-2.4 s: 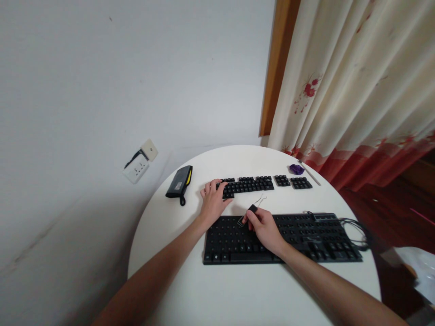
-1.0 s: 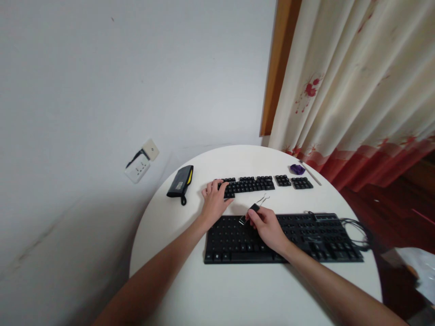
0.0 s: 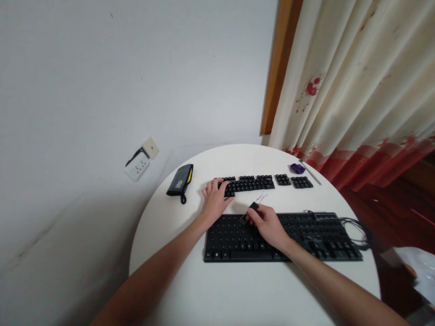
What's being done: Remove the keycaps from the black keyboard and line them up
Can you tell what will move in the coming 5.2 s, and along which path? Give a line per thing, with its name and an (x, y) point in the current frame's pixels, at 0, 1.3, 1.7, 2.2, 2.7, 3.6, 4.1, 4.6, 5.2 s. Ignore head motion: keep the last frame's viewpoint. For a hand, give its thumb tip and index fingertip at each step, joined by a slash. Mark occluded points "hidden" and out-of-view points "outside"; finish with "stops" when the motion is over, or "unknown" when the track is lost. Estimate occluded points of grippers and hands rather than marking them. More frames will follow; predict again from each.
black wire keycap puller: (254, 206) (257, 214) (251, 226) (248, 233) (248, 231) (259, 212) (261, 210) (263, 207) (270, 202)
black keycap: hidden hidden hidden (240, 245) (241, 245) (249, 222) (252, 221) (250, 222) (240, 201)
left hand: (231, 198)/(230, 183) (241, 241)/(245, 240) (239, 252)/(240, 244) (239, 248)/(236, 243) (237, 245)/(238, 246) (248, 228)/(251, 222) (251, 225)/(254, 221) (252, 222)/(252, 219) (244, 205)/(243, 201)
right hand: (248, 209)/(247, 219) (252, 214)/(252, 229) (247, 230)/(243, 238) (244, 238)/(242, 247) (245, 237)/(246, 245) (255, 214)/(253, 221) (257, 211)/(256, 219) (259, 207)/(256, 219) (267, 200)/(261, 213)

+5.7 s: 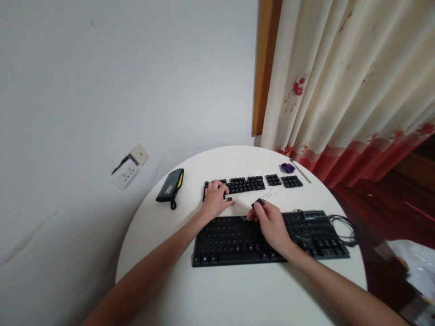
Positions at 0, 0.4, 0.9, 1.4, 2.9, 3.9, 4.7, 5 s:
black wire keycap puller: (258, 203) (258, 204) (257, 204) (257, 205) (237, 231) (245, 218) (248, 212) (250, 211)
black keycap: hidden hidden hidden hidden (232, 249) (237, 233) (240, 226) (240, 229)
left hand: (232, 202)/(228, 194) (230, 200)/(226, 191) (230, 200)/(226, 191) (230, 199)/(225, 189) (231, 259)/(235, 244) (238, 241)/(237, 236) (238, 228)/(241, 225) (240, 231)/(243, 228)
right hand: (255, 202)/(250, 215) (254, 203)/(250, 217) (253, 204)/(249, 217) (253, 204)/(250, 218) (234, 239)/(232, 246) (240, 221)/(241, 231) (245, 214)/(245, 222) (246, 213)/(245, 222)

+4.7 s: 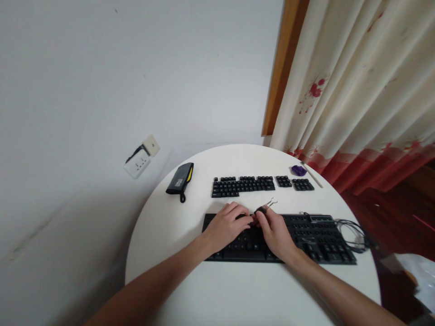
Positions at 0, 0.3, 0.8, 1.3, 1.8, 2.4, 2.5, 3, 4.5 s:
black wire keycap puller: (260, 211) (262, 210) (269, 205) (271, 204) (270, 204) (269, 205) (269, 205) (269, 206) (253, 239)
black keycap: (251, 224) (251, 226) (244, 198) (243, 196) stops
left hand: (249, 226)/(252, 223) (251, 229)/(254, 226) (246, 201)/(245, 198) (244, 200)/(244, 186) (244, 198)/(247, 194) (242, 196)/(246, 193) (242, 197)/(246, 191) (239, 197)/(241, 187) (250, 255)/(247, 245)
right hand: (257, 212)/(256, 220) (258, 211)/(256, 221) (266, 204)/(261, 213) (268, 203)/(263, 212) (267, 203)/(262, 213) (266, 204)/(261, 214) (266, 204)/(261, 214) (265, 206)/(260, 215) (253, 245)/(256, 251)

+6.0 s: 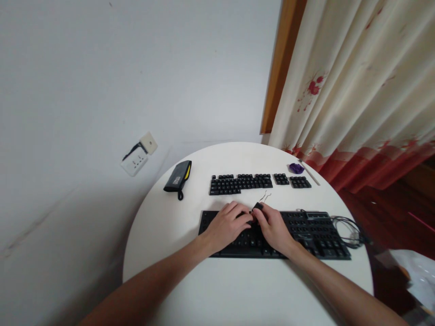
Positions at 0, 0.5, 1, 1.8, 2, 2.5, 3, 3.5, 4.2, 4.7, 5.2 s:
black wire keycap puller: (258, 207) (260, 205) (273, 196) (274, 196) (274, 196) (279, 193) (266, 208) (263, 215) (259, 222) (256, 227) (254, 219)
black keycap: (249, 221) (250, 223) (245, 193) stops
left hand: (250, 225)/(253, 220) (251, 225)/(254, 222) (247, 198)/(247, 194) (244, 194)/(243, 180) (243, 193)/(242, 179) (246, 202)/(249, 200) (245, 221)/(247, 223) (249, 225)/(250, 229) (247, 229)/(249, 235) (245, 234)/(249, 239) (254, 248)/(252, 240)
right hand: (254, 209)/(254, 218) (256, 206)/(253, 217) (269, 195)/(262, 206) (271, 195)/(264, 206) (270, 196)/(263, 206) (275, 191)/(269, 202) (262, 209)/(264, 222) (260, 219)/(256, 225) unknown

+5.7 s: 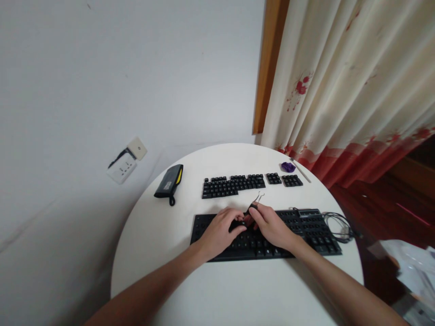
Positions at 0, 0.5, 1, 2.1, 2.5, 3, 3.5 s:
black wire keycap puller: (252, 207) (252, 208) (253, 207) (271, 192) stops
black keycap: (243, 220) (244, 223) (245, 225) (240, 196) (241, 192) stops
left hand: (245, 227)/(244, 221) (244, 226)/(246, 222) (245, 227)/(247, 225) (245, 199)/(245, 196) (242, 195)/(243, 187) (240, 194)/(244, 183) (238, 198)/(240, 188)
right hand: (250, 209)/(248, 219) (249, 209)/(248, 217) (250, 208)/(249, 219) (268, 190)/(262, 201) stops

